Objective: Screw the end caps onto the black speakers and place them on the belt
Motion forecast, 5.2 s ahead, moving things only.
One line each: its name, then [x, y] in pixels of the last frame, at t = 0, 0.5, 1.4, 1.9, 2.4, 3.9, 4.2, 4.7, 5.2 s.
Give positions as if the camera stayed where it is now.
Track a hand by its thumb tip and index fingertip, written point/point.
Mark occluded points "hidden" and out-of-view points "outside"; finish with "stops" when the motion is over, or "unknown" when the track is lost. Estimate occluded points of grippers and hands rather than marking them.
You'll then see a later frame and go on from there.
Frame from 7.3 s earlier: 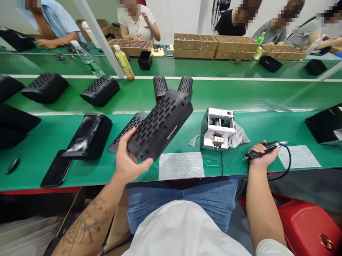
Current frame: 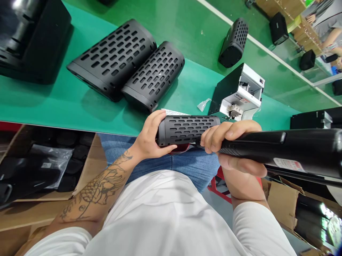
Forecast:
black electric screwdriver: [278, 148] [317, 106] [284, 128] [241, 157] hidden outside [318, 155] [306, 138] [294, 152]
black slotted speaker: [188, 130] [187, 130] [188, 130] [178, 130] [170, 129] [185, 128] [185, 129] stops
left hand: [176, 145]/[167, 113] [172, 145]/[166, 115] [175, 146]/[168, 115] [176, 146]/[170, 115] [172, 144]/[169, 117] [189, 140]/[192, 115] [193, 141]/[193, 115] stops
right hand: [217, 177]/[206, 140] outside/[310, 94] unknown

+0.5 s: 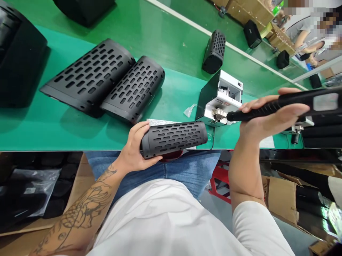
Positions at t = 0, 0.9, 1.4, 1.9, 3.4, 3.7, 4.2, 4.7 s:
black electric screwdriver: [283, 107] [247, 134] [199, 171] hidden [309, 169] [284, 155] [271, 141] [263, 155]
black slotted speaker: [174, 139] [174, 139] [163, 140] [156, 140] [172, 137] [173, 138] stops
left hand: [161, 155]/[150, 127] [164, 156]/[152, 127] [163, 156]/[154, 127] [158, 155]/[154, 128] [178, 148]/[178, 123] [182, 148]/[179, 123] stops

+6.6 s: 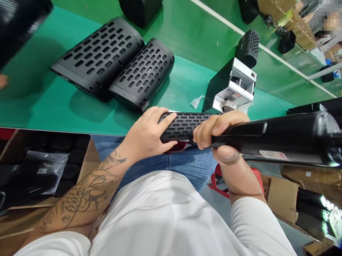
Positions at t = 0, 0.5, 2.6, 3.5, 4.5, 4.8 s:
black electric screwdriver: [267, 139] hidden [263, 128] [290, 102] outside outside
black slotted speaker: [184, 127] [183, 127] [173, 126] [211, 22] [223, 39] [223, 39]
black slotted speaker: [141, 10] [141, 10] [141, 10] [141, 10] [200, 39] [187, 127]
left hand: [171, 138]/[177, 116] [169, 137]/[173, 113] [167, 142]/[162, 111] [213, 37]/[199, 5] [159, 85]/[174, 9] [161, 141]/[176, 112]

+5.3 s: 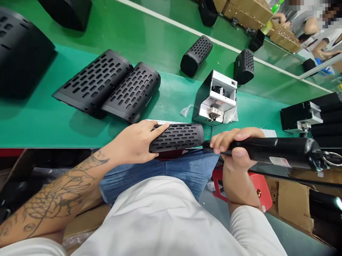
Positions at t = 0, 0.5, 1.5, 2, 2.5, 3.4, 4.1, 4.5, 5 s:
black electric screwdriver: [265, 151] [254, 149] [256, 101] [240, 118] [209, 151] [266, 99] [236, 154] [202, 159] [142, 167]
black slotted speaker: [175, 137] [176, 138] [173, 137] [174, 137] [175, 137] [175, 136] [175, 135] [175, 138] [168, 137]
left hand: [154, 150]/[167, 126] [155, 150]/[168, 127] [158, 152]/[150, 121] [160, 153]/[151, 120] [160, 153]/[151, 120] [159, 152]/[151, 121] [160, 152]/[149, 119] [163, 152]/[154, 120] [162, 150]/[154, 121]
right hand: [234, 149]/[237, 143] [219, 153]/[226, 148] [235, 91]/[242, 96] unknown

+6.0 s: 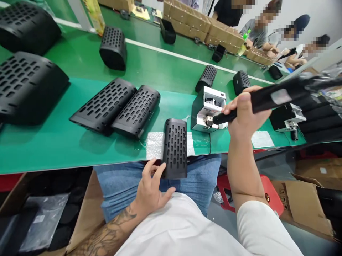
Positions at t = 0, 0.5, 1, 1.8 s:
black electric screwdriver: [262, 100] [244, 109] [268, 147] [244, 145]
left hand: [169, 182]/[164, 162] [169, 153]/[187, 144] [178, 153]/[178, 131] [179, 155]/[178, 132]
right hand: [243, 92]/[244, 96] [232, 102]/[232, 104] [243, 157]/[242, 145] [210, 157]/[221, 150]

